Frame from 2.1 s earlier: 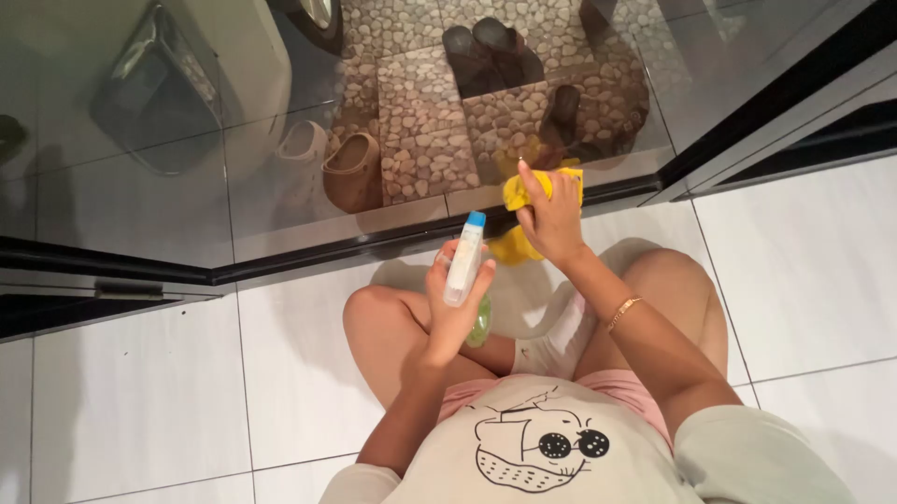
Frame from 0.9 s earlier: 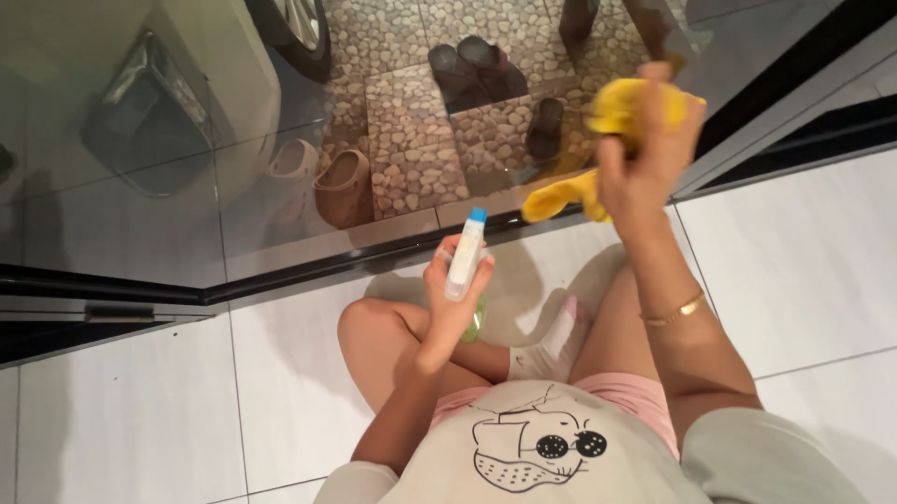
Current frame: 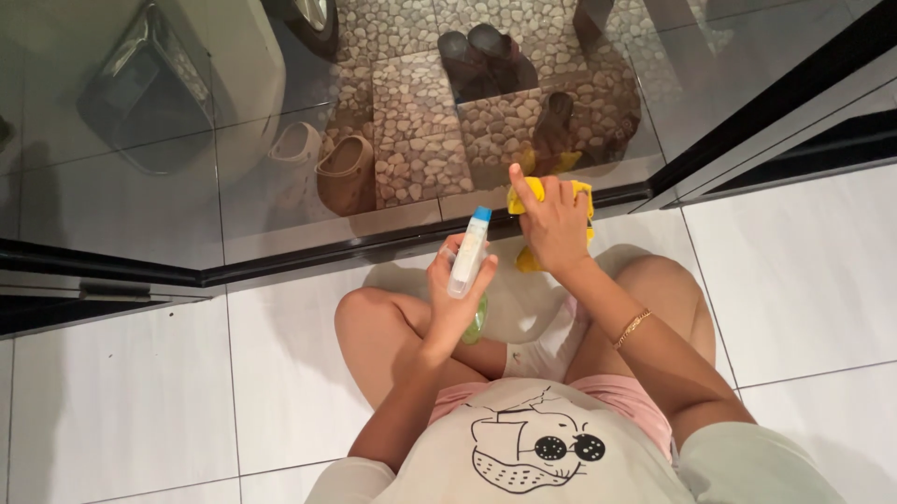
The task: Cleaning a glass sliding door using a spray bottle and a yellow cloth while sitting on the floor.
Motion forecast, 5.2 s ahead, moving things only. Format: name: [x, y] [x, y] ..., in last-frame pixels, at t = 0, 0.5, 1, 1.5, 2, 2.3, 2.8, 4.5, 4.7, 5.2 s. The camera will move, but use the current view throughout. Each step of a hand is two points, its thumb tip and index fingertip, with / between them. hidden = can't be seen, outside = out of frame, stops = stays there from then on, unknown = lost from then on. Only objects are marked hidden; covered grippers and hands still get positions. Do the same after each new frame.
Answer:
spray bottle with blue nozzle: [468, 263] [469, 264] [468, 262] [470, 262] [467, 262] [467, 262] [468, 263] [508, 276] [503, 273] [498, 270]
yellow cloth: [549, 206] [529, 240] [530, 238] [533, 239] [532, 237] [531, 238] [596, 168] [716, 96] [653, 100] [623, 167]
left hand: [494, 256]/[481, 245] [495, 257]/[481, 242] [494, 256]/[480, 241] [496, 256]/[481, 240] [493, 256]/[478, 242] [492, 256]/[479, 243] [495, 259]/[481, 247] [533, 277]/[523, 260] [530, 272]/[519, 256] [526, 270]/[514, 256]
right hand: [531, 212]/[513, 165] [494, 245]/[523, 168] [503, 242]/[522, 164] [505, 242]/[521, 168] [507, 240]/[527, 166] [508, 241]/[523, 167] [615, 159]/[673, 119] outside [602, 123]/[652, 107] [607, 169]/[632, 156]

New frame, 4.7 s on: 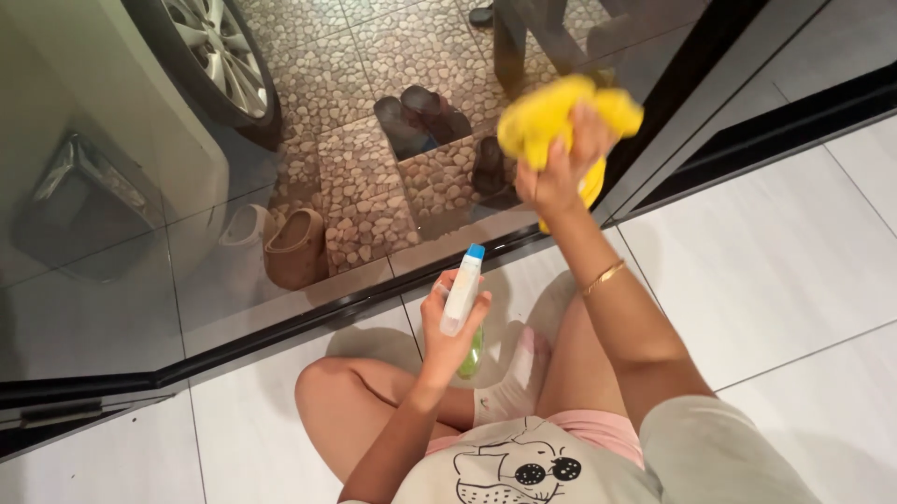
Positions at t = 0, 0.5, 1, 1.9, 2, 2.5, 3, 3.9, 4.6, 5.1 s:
spray bottle with blue nozzle: [462, 298] [458, 296] [458, 303] [442, 319] [433, 321] [393, 345] [389, 336] [309, 376] [349, 345] [422, 307]
yellow cloth: [563, 126] [562, 182] [602, 145] [571, 237] [559, 237] [451, 282] [555, 248] [410, 298] [401, 293] [486, 271]
left hand: [487, 293]/[475, 280] [483, 292]/[471, 280] [484, 296]/[473, 282] [461, 314]/[447, 304] [454, 317]/[440, 308] [415, 332]/[402, 324] [409, 325]/[396, 317] [328, 355]/[313, 347] [372, 329]/[357, 321] [442, 299]/[428, 292]
right hand: [527, 150]/[561, 134] [549, 185]/[567, 171] [656, 84]/[733, 64] [556, 238]/[589, 236] [545, 240]/[580, 240] [453, 286]/[471, 271] [543, 258]/[533, 236] [383, 314]/[369, 293] [390, 307]/[369, 285] [496, 265]/[474, 250]

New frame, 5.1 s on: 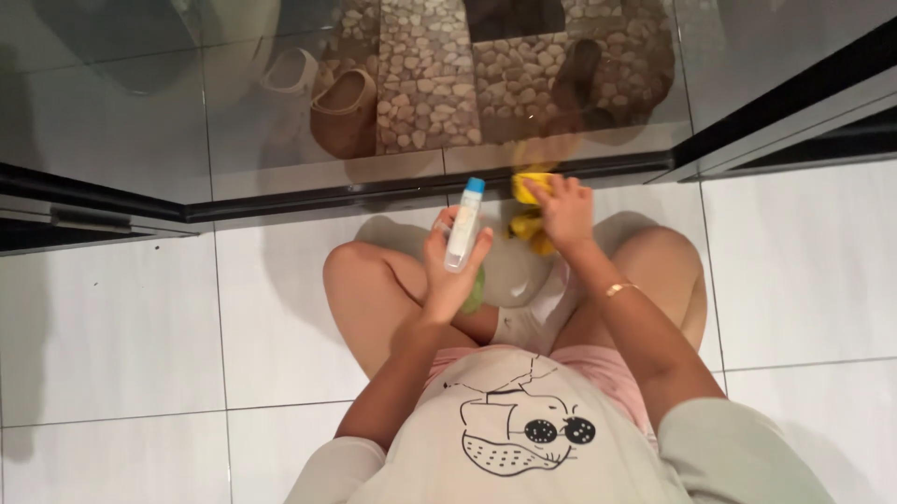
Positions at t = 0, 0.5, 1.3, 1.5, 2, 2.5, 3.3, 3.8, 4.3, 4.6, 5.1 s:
spray bottle with blue nozzle: [464, 235] [495, 241] [416, 256] [360, 271] [247, 331] [214, 363] [250, 336] [323, 291] [391, 261] [387, 262] [386, 268]
yellow cloth: [533, 207] [627, 203] [505, 208] [464, 215] [357, 231] [274, 248] [277, 245] [395, 222] [531, 193] [612, 40] [475, 182]
left hand: [488, 231]/[474, 221] [520, 237]/[506, 222] [439, 246]/[424, 234] [385, 259]/[367, 247] [267, 310]/[245, 303] [230, 339]/[210, 337] [267, 315]/[247, 308] [344, 276]/[323, 263] [414, 250]/[398, 238] [413, 252]/[397, 240] [409, 260]/[393, 246]
right hand: [545, 202]/[525, 180] [644, 200]/[638, 172] [480, 214]/[475, 191] [436, 221]/[428, 196] [312, 235]/[303, 219] [236, 256]/[220, 239] [288, 247]/[256, 219] [414, 224]/[388, 197] [549, 183]/[557, 147] [562, 82]/[622, 33] [440, 186]/[406, 190]

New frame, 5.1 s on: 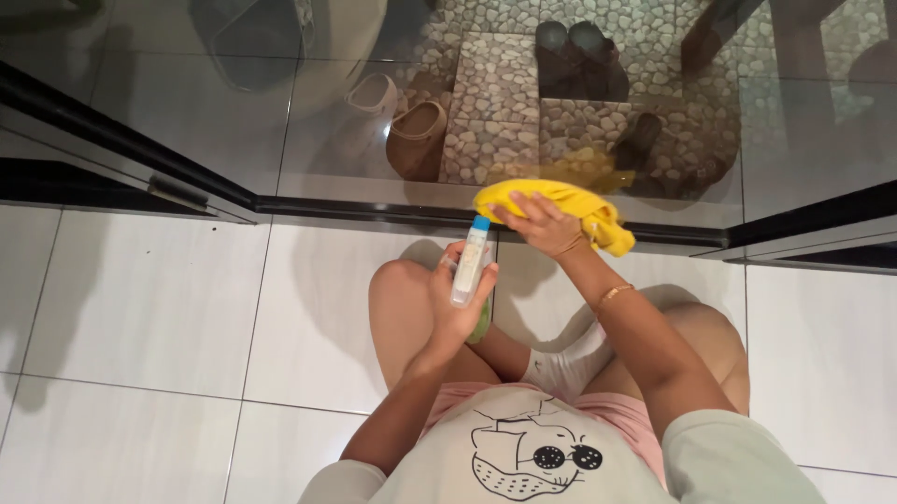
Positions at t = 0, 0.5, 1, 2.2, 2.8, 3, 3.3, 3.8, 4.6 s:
spray bottle with blue nozzle: [471, 270] [466, 282] [448, 277] [425, 285] [449, 284] [443, 288] [421, 288] [422, 282] [481, 278]
yellow cloth: [556, 210] [580, 216] [611, 107] [479, 212] [697, 157] [732, 77] [578, 101] [462, 203] [574, 233]
left hand: [495, 266]/[481, 251] [489, 274]/[478, 262] [473, 269]/[461, 256] [453, 274]/[441, 261] [473, 275]/[461, 262] [468, 279]/[456, 265] [448, 280]/[435, 263] [452, 277]/[439, 262] [503, 272]/[490, 258]
right hand: [521, 208]/[491, 206] [558, 222]/[517, 220] [581, 118]/[590, 100] [488, 225]/[440, 219] [662, 164]/[710, 152] [715, 87]/[827, 55] [511, 124]/[536, 90] [441, 206]/[411, 206] [566, 241]/[557, 219]

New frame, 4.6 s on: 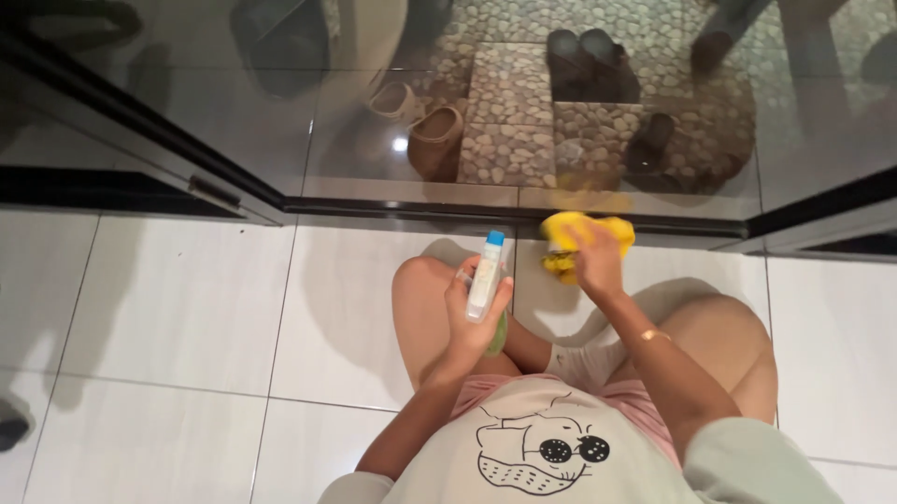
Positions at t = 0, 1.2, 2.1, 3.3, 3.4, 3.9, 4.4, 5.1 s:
spray bottle with blue nozzle: [486, 286] [535, 288] [552, 288] [566, 269] [563, 266] [543, 273] stops
yellow cloth: [584, 239] [645, 230] outside [695, 221] [729, 210] [867, 167] [652, 224] [541, 130]
left hand: [510, 280]/[497, 266] [559, 289]/[545, 270] [578, 289]/[567, 270] [584, 274]/[576, 244] [581, 272]/[571, 237] [532, 251]/[537, 206] [442, 255]/[411, 225] [426, 241]/[387, 213]
right hand: [577, 247]/[566, 226] [597, 235]/[605, 225] [894, 98]/outside [698, 235]/[718, 206] [738, 231]/[771, 197] [842, 167]/outside [651, 228]/[688, 211] [493, 163]/[510, 127]

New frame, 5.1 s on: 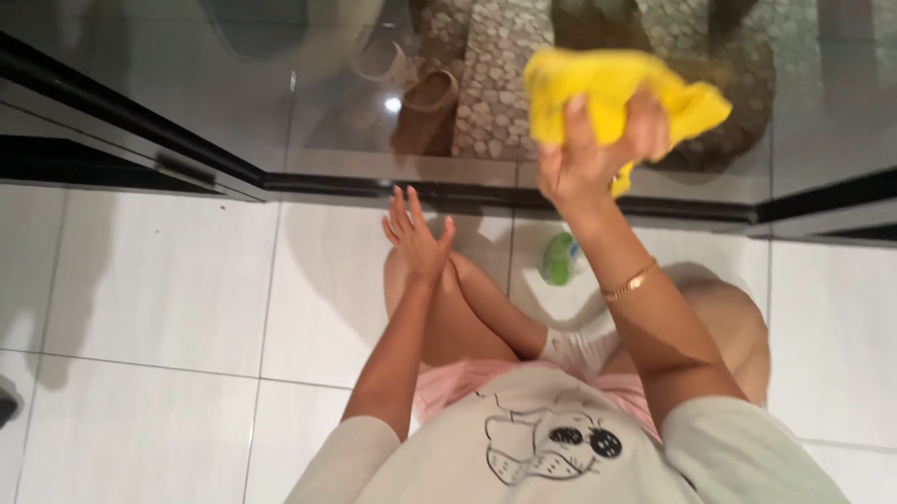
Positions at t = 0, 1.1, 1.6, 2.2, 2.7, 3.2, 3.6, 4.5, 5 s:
yellow cloth: [619, 105] [593, 46] [381, 147] [484, 196] [441, 60] [233, 138] [335, 199] [327, 207] [345, 215]
left hand: [450, 222]/[410, 191] [439, 226]/[392, 204] [434, 238]/[389, 218] [422, 233]/[382, 217] [421, 235]/[378, 229] [419, 243]/[375, 233] [425, 250]/[379, 238] [438, 251]/[401, 237] [437, 246]/[400, 234]
right hand: [553, 142]/[583, 101] [577, 54]/outside [344, 158]/[324, 150] [479, 201]/[451, 193] [417, 63]/[383, 15] [236, 145]/[176, 147] [336, 208]/[292, 207] [326, 224]/[279, 215] [335, 229]/[306, 224]

